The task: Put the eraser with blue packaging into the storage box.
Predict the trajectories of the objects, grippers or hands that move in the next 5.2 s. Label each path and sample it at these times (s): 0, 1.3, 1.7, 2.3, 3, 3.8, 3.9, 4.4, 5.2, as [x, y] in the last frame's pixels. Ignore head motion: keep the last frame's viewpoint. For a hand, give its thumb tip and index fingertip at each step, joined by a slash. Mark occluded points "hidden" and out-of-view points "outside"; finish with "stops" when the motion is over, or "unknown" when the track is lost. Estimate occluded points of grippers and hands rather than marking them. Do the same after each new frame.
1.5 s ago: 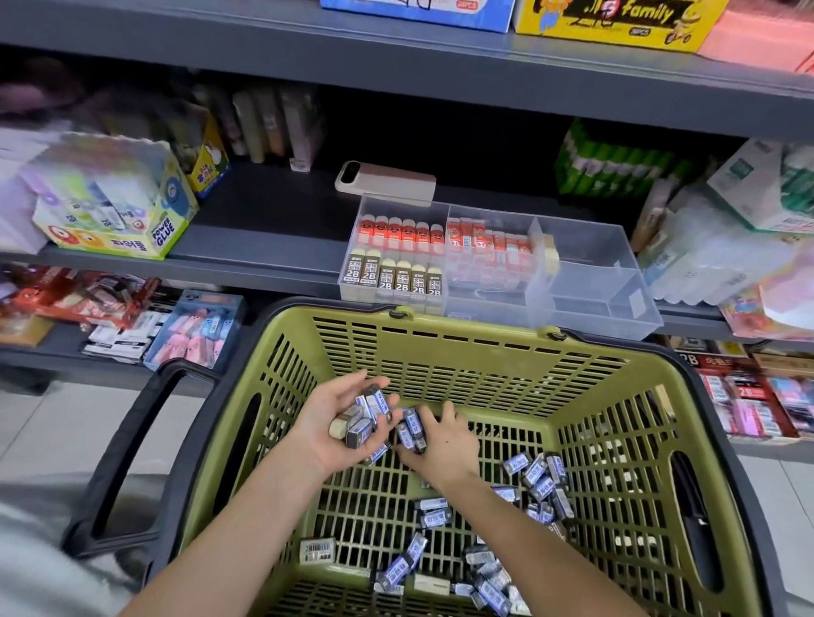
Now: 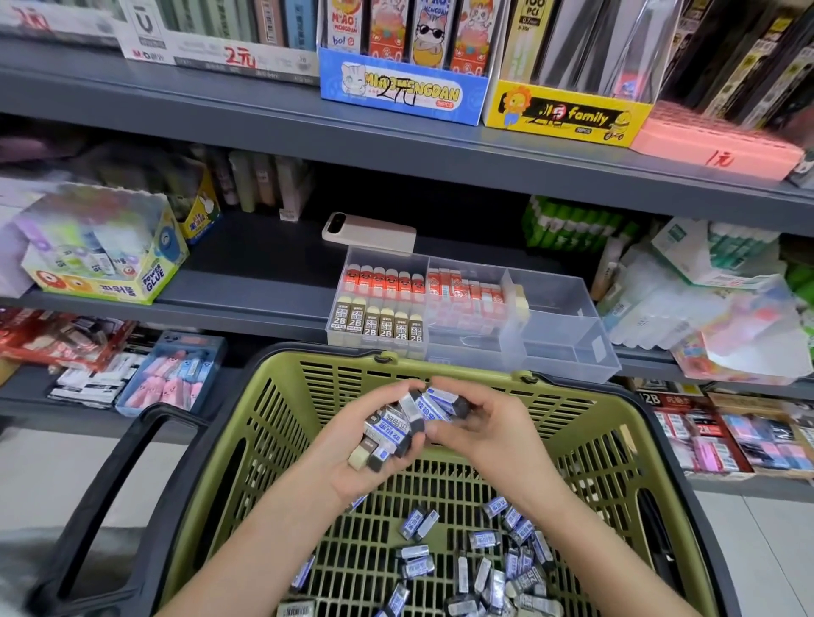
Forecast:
handful of blue-wrapped erasers: [392, 429] [359, 330] [370, 329] [362, 315] [387, 328] [363, 321] [363, 320] [364, 323] [378, 328]
blue-wrapped eraser: [445, 399] [442, 348] stops
blue-wrapped eraser: hidden [389, 313] [397, 305] [443, 331] [442, 335] stops
blue-wrapped eraser: hidden [371, 316] [388, 314] [382, 297] [406, 303] [447, 326] [444, 328] stops
blue-wrapped eraser: hidden [347, 361] [366, 358] [355, 342] [384, 351] [358, 350] [357, 350] [358, 353] [374, 360]
cream 2B eraser in dark sleeve: [362, 454] [330, 360] [349, 358] [340, 341] [370, 354] [342, 351] [342, 351] [343, 353] [359, 359]
left hand: [419, 399]/[432, 396] [383, 296]/[389, 299] [389, 293]/[398, 291] [382, 276]/[385, 273] [410, 285]/[411, 289] [380, 288]/[385, 285] [379, 289]/[384, 285] [380, 292]/[388, 287] [390, 287]/[404, 292]
right hand: [424, 426]/[425, 382] [443, 325]/[467, 344] [402, 320]/[406, 322] [468, 313]/[469, 336] [401, 311]/[412, 322] [458, 319]/[457, 329] [458, 316]/[454, 329] [445, 314]/[433, 322] [429, 298]/[421, 298]

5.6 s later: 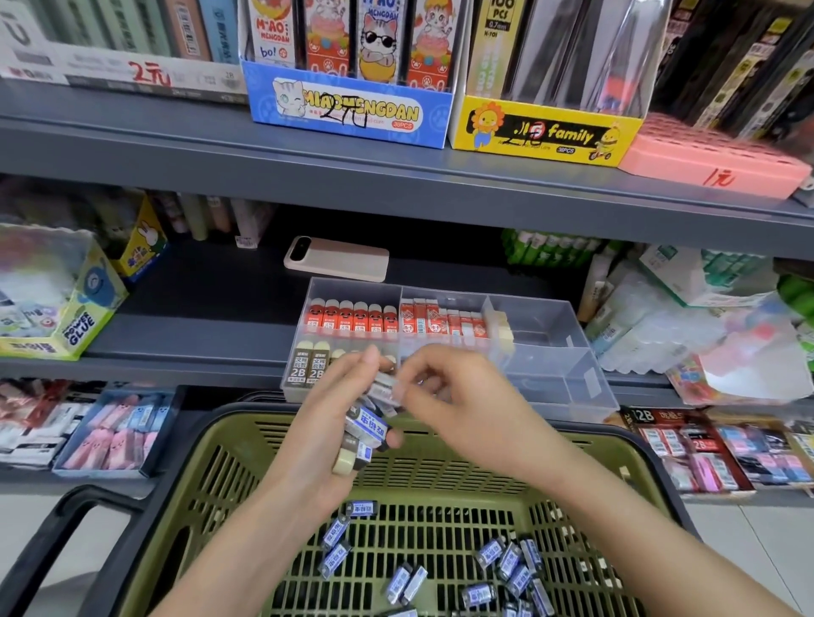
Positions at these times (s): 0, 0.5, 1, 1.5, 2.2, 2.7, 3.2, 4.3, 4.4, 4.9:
handful of blue-wrapped erasers: [366, 422] [329, 406] [323, 409] [325, 409] [350, 438] [327, 418] [327, 420] [339, 445] stops
blue-wrapped eraser: [384, 389] [466, 375] [452, 389] hidden hidden hidden hidden [459, 394] stops
blue-wrapped eraser: hidden [349, 383] [343, 385] [344, 386] [372, 400] [455, 380] hidden hidden hidden hidden
blue-wrapped eraser: hidden hidden hidden hidden hidden [342, 392] [342, 393] [450, 347] [470, 352] [455, 377]
blue-wrapped eraser: hidden [324, 416] [318, 417] [319, 419] [352, 438] [325, 425] [324, 426] [340, 437] [342, 437] [335, 435]
blue-wrapped eraser: [364, 453] [324, 448] [319, 449] [320, 450] [350, 472] [327, 458] [326, 457] [340, 471] stops
cream 2B eraser in dark sleeve: [346, 457] [304, 449] [301, 451] [300, 452] [331, 473] [306, 459] [307, 459] [320, 470] stops
left hand: [387, 353]/[401, 364] [338, 357]/[361, 361] [333, 359]/[356, 361] [335, 363]/[356, 361] [368, 381]/[395, 368] [338, 365]/[368, 351] [340, 367]/[370, 356] [361, 377]/[383, 349] [357, 380]/[386, 353] [353, 379]/[391, 361]
right hand: [392, 388]/[392, 397] [446, 355]/[452, 358] [448, 394]/[464, 390] [452, 394]/[438, 397] [359, 418]/[375, 402] [455, 381]/[449, 372] [453, 374]/[453, 380] [435, 355]/[446, 330] [458, 360]/[474, 339] [436, 374]/[460, 357]

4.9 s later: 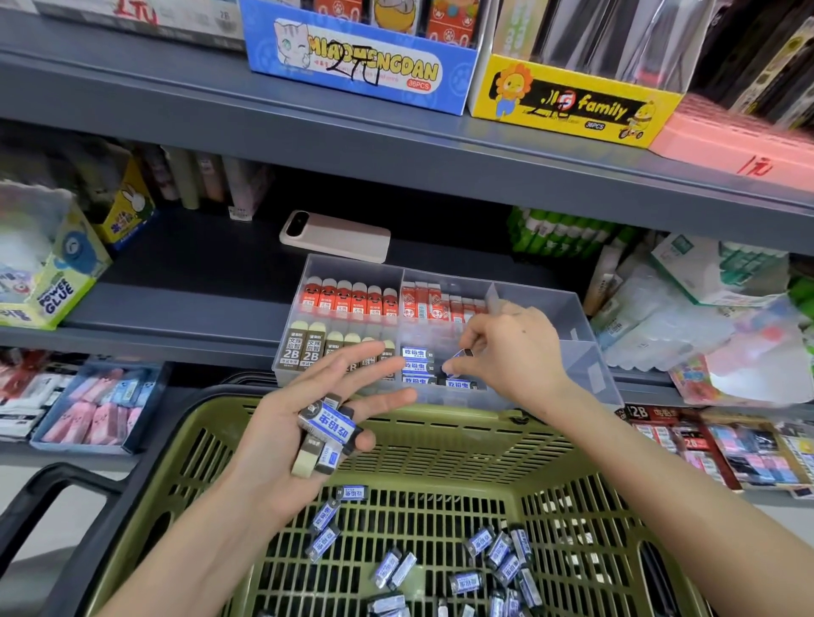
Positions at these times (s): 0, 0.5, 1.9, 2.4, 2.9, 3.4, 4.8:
handful of blue-wrapped erasers: [328, 433] [327, 429] [342, 421] [353, 408] [349, 411] [318, 421] [328, 430]
blue-wrapped eraser: [329, 422] [328, 420] [344, 411] [354, 401] [471, 327] [452, 349] [451, 357]
blue-wrapped eraser: [328, 458] [327, 455] [345, 449] [362, 439] [352, 413] [321, 423] [331, 432]
cream 2B eraser in dark sleeve: [308, 457] [307, 454] [325, 447] [344, 433] [337, 416] [304, 426] [313, 433]
left hand: [350, 364]/[392, 347] [348, 360]/[393, 351] [362, 350]/[400, 355] [347, 331]/[380, 358] [357, 335]/[379, 364] [332, 347]/[359, 375] [344, 358]/[369, 381]
right hand: [436, 362]/[461, 345] [441, 356]/[461, 353] [469, 352]/[428, 346] [357, 421]/[367, 405] [460, 320]/[478, 297] [444, 363]/[450, 347] [491, 348]/[436, 354]

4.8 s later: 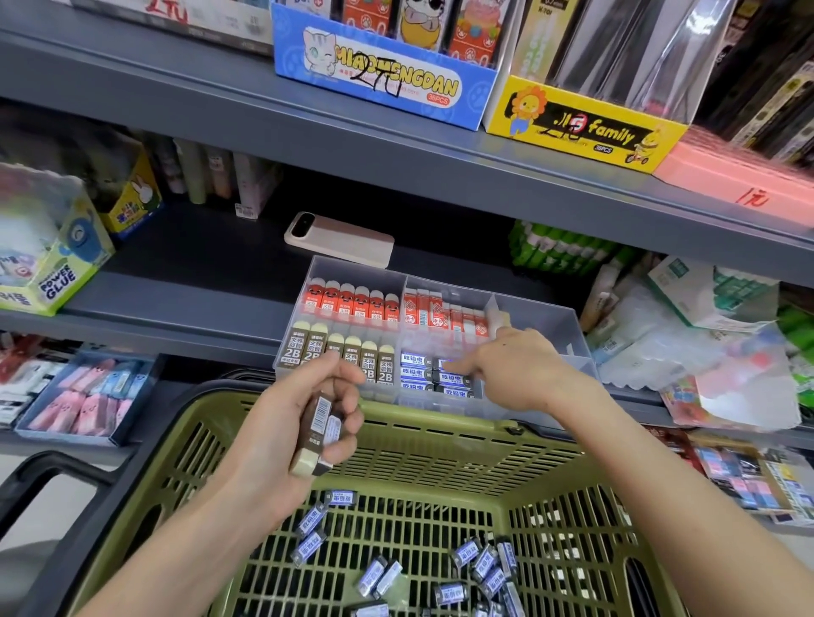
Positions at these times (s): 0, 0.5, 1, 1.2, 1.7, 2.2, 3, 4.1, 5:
handful of blue-wrapped erasers: [328, 430] [359, 423] [433, 418] hidden hidden hidden hidden hidden hidden
blue-wrapped eraser: [331, 433] [363, 424] [444, 420] [463, 401] [510, 363] [485, 395] [492, 393] [485, 392] [479, 389]
cream 2B eraser in dark sleeve: [313, 433] [344, 427] [413, 420] [409, 413] [376, 407] [347, 395] hidden hidden [436, 321]
left hand: [348, 360]/[371, 384] [375, 355]/[397, 374] [452, 344]/[475, 368] [464, 378]/[473, 336] [428, 370]/[443, 341] [388, 348]/[401, 335] [473, 357]/[476, 367] [497, 396]/[439, 406] [306, 288]/[333, 280]
right hand: [490, 358]/[434, 361] [459, 359]/[454, 345] [406, 463]/[425, 391] [421, 428]/[447, 392] [496, 349]/[498, 327] [460, 372]/[469, 370] [467, 375]/[470, 364] [466, 361]/[466, 366] [426, 304]/[423, 317]

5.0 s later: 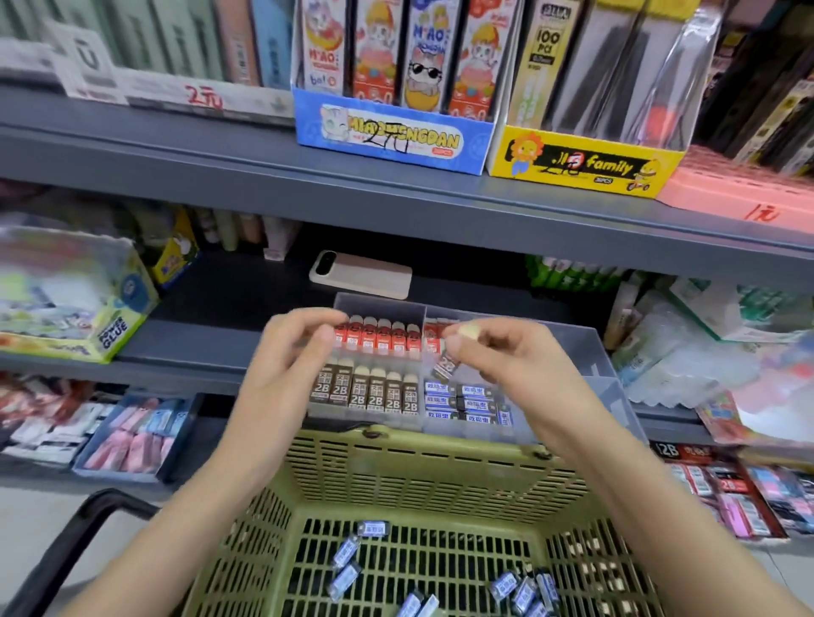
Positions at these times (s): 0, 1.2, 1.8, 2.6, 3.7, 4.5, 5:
handful of blue-wrapped erasers: hidden hidden hidden [367, 575] [369, 615] [334, 480] [322, 419]
blue-wrapped eraser: hidden hidden hidden hidden hidden [465, 408] [442, 402]
blue-wrapped eraser: hidden hidden hidden hidden hidden [352, 467] [337, 408]
blue-wrapped eraser: hidden hidden hidden hidden hidden [320, 450] [305, 397]
left hand: [331, 329]/[355, 320] [307, 449]/[319, 434] [367, 537]/[375, 533] [390, 535]/[416, 550] [398, 577]/[412, 594] [354, 423]/[379, 436] [328, 367]/[349, 382]
right hand: [443, 336]/[441, 348] [402, 544]/[402, 521] outside/[385, 611] outside/[503, 552] [427, 603]/[451, 601] [446, 392]/[456, 373] [440, 390]/[430, 394]

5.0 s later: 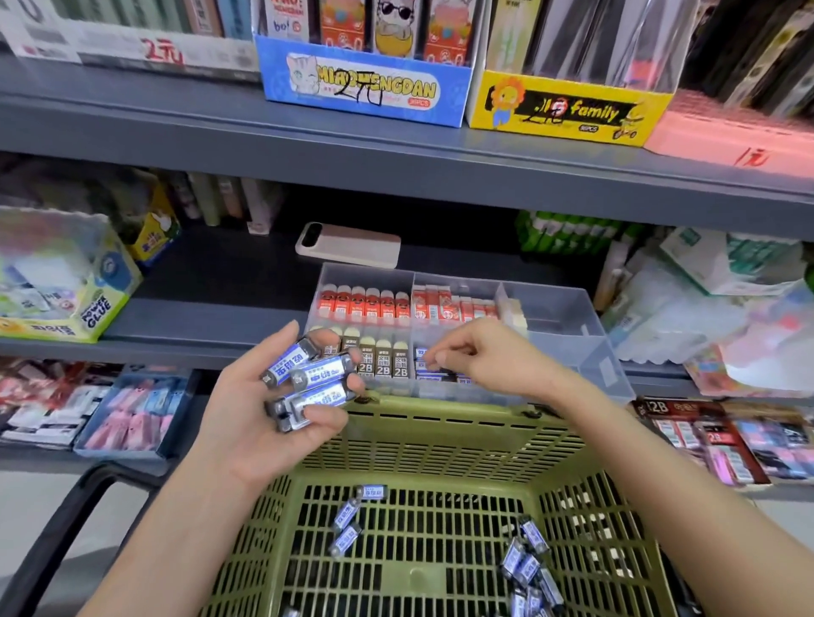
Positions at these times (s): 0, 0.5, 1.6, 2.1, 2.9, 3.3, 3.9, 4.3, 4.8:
handful of blue-wrapped erasers: [309, 383] [325, 375] [336, 383] [335, 384] [323, 396] [329, 403] [339, 427] [338, 395] [326, 392]
blue-wrapped eraser: [323, 371] [338, 362] [349, 373] [350, 373] [452, 328] [431, 356] stops
blue-wrapped eraser: [290, 361] [307, 351] [322, 359] [321, 361] [316, 365] [323, 367] [371, 342] [454, 332] [444, 348]
left hand: [312, 331]/[335, 346] [332, 318]/[357, 337] [341, 324]/[386, 338] [338, 325]/[386, 340] [326, 326]/[377, 349] [312, 317]/[382, 361] [329, 326]/[403, 382] [364, 429]/[392, 369] [338, 356]/[380, 359]
right hand: [431, 355]/[421, 359] [427, 352]/[430, 380] [453, 353]/[445, 357] [439, 356]/[442, 374] [459, 337]/[459, 326] [442, 349]/[431, 350] [386, 344]/[390, 336] [446, 333]/[459, 342] [449, 339]/[452, 352]

